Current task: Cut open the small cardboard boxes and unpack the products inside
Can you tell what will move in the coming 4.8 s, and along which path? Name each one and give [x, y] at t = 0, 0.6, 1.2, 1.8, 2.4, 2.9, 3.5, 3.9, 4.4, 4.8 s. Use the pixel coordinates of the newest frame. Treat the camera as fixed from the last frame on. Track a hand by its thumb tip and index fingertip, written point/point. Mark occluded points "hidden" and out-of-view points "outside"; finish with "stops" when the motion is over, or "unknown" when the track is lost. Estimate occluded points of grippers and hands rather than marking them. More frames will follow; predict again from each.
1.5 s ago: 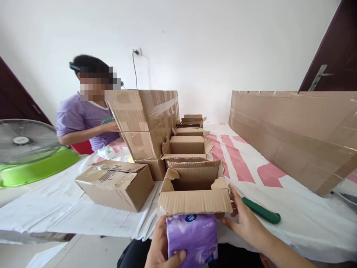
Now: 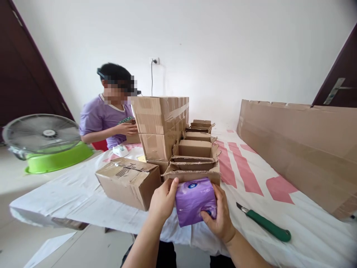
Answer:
purple tissue pack: [196, 201] [196, 194] [194, 188] [191, 173] stops
small open cardboard box: [192, 171] [194, 167] [192, 158] stops
small taped cardboard box with black print: [129, 182] [129, 182] [129, 182] [129, 182] [129, 182] [126, 182] [162, 204] [205, 219] [202, 219] [199, 222]
green utility knife: [264, 223] [264, 223] [264, 223] [264, 223] [264, 223] [264, 223] [264, 223] [264, 223] [261, 215] [209, 191]
left hand: [177, 178]/[178, 188] [187, 184]/[182, 175] [194, 196]/[193, 200] [197, 196]/[196, 185] [196, 200]/[202, 195] [199, 207]/[206, 204] [183, 218]/[191, 212] [178, 188]/[181, 187] [179, 193]/[185, 177] [180, 189]/[183, 180]
right hand: [202, 209]/[213, 185] [204, 201]/[209, 190] [206, 202]/[206, 203] [204, 208]/[199, 199] unknown

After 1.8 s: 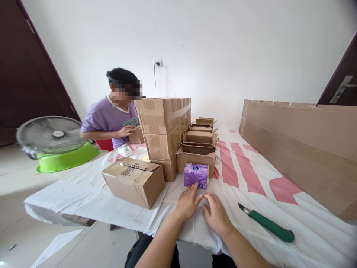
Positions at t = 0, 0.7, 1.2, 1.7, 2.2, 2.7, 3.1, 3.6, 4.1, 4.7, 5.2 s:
small taped cardboard box with black print: [134, 181] [134, 181] [130, 181] [165, 202] [207, 217] [204, 218] [201, 220] [194, 222] [200, 221] stops
green utility knife: [268, 223] [268, 223] [268, 223] [268, 223] [268, 223] [264, 215] [210, 190] [194, 203] [240, 214] [243, 198] [230, 251]
left hand: [199, 195]/[198, 185] [199, 199]/[204, 194] [201, 205]/[208, 203] [186, 216]/[193, 210] [180, 187]/[183, 186] [181, 192]/[187, 177] [182, 188]/[186, 180] [182, 191]/[184, 182] [182, 187]/[185, 180] [183, 184]/[185, 181] [183, 184]/[184, 182]

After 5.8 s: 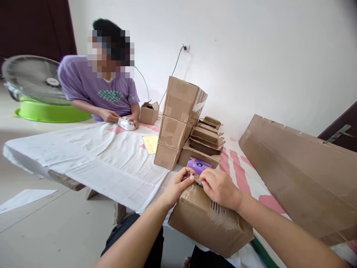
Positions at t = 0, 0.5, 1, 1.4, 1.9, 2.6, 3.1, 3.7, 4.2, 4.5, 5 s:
small taped cardboard box with black print: [210, 216] [211, 215] [211, 215] [212, 214] [207, 213] [208, 211] [213, 209] [213, 208] [214, 206] [215, 207] [217, 207]
left hand: [196, 177]/[194, 175] [195, 176]/[194, 174] [193, 181]/[194, 177] [192, 183]/[193, 177] [194, 172]/[184, 176] [192, 180]/[194, 176] [194, 196]/[197, 192] [204, 223]/[195, 183] [198, 221]/[190, 200] [196, 221]/[191, 199] [197, 217]/[195, 206]
right hand: [204, 178]/[202, 182] [253, 206]/[252, 211] unknown

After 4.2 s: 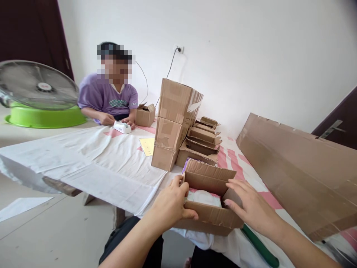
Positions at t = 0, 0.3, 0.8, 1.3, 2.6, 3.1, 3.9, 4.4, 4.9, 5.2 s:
small taped cardboard box with black print: [211, 204] [212, 205] [214, 205] [196, 186] [204, 195] [204, 195] [204, 195] [204, 180] [206, 177] [205, 173]
pink wet wipes pack with white lid: [204, 198] [202, 197] [205, 197] [220, 188] [209, 180] [208, 179] [217, 212] [208, 225] [210, 222] [210, 220]
left hand: [195, 220]/[187, 199] [194, 220]/[188, 199] [195, 216]/[192, 206] [182, 194]/[182, 191] [191, 175]/[186, 165] [190, 176]/[188, 166] [196, 218]/[200, 181] [197, 200]/[191, 210] [199, 191]/[195, 198] [200, 195]/[198, 187]
right hand: [226, 199]/[225, 185] [212, 209]/[209, 199] [211, 208]/[209, 197] [225, 198]/[232, 176] [221, 175]/[230, 159] [220, 176]/[226, 160] [223, 235]/[237, 198] [218, 230]/[225, 209] [223, 222]/[228, 203] [222, 222]/[229, 203]

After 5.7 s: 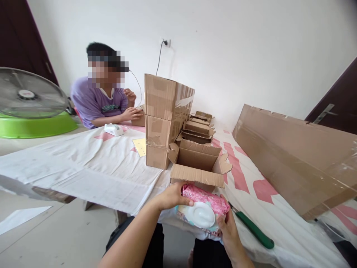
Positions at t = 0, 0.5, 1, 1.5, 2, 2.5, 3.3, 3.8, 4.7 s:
pink wet wipes pack with white lid: [203, 211] [193, 192] [192, 192] [192, 190] [192, 190] [192, 190] [192, 190] [194, 189] [190, 186]
left hand: [194, 205]/[196, 184] [183, 185]/[180, 173] [209, 212]/[208, 210] [207, 208]/[209, 211] [209, 212]/[209, 213] [206, 210]/[208, 212] [206, 213]/[208, 214] [205, 201]/[205, 203] [184, 178]/[175, 171]
right hand: [219, 214]/[220, 196] [216, 209]/[216, 201] [213, 209]/[211, 209] [211, 210]/[208, 210] [210, 211]/[208, 211] [212, 219]/[210, 215] [253, 240]/[256, 252] [264, 244]/[268, 251] [191, 202]/[209, 174]

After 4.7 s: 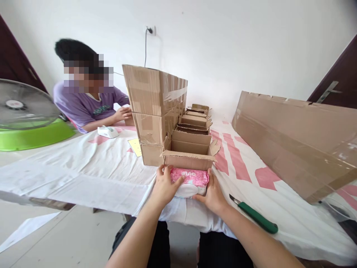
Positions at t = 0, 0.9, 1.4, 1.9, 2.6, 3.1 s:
left hand: [182, 175]/[173, 168] [182, 186]/[175, 159] [184, 180]/[169, 159] [182, 175]/[169, 159] [186, 187]/[181, 171] [183, 184]/[178, 169]
right hand: [192, 197]/[209, 168] [200, 187]/[211, 171] [201, 185]/[212, 170] [198, 189]/[206, 173] [197, 191]/[204, 176] [200, 188]/[204, 176]

